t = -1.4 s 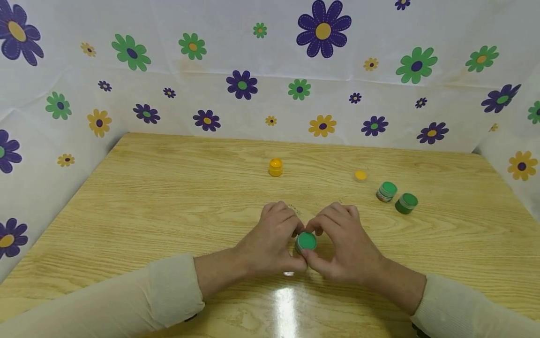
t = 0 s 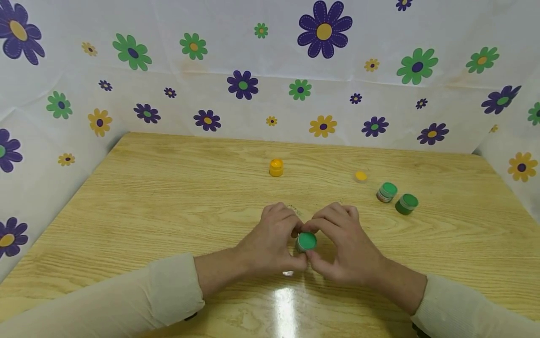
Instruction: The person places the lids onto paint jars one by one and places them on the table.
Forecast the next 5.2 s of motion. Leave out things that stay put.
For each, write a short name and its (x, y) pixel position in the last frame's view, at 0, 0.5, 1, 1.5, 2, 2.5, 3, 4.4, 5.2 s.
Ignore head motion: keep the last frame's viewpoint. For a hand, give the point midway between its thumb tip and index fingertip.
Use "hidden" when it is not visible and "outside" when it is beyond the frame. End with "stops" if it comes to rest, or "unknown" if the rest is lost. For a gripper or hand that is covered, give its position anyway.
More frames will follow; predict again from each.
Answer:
green paint jar: (303, 246) (304, 246) (304, 246) (303, 245) (303, 248) (304, 250) (334, 248) (410, 244) (429, 237)
green jar lid: (307, 240) (308, 242) (309, 242) (307, 239) (308, 244) (309, 245) (337, 242) (414, 239) (432, 231)
left hand: (292, 242) (292, 244) (292, 244) (292, 243) (292, 246) (292, 248) (287, 239) (263, 174) (265, 173)
right hand: (295, 236) (297, 236) (298, 237) (297, 237) (299, 239) (300, 239) (326, 240) (397, 240) (416, 221)

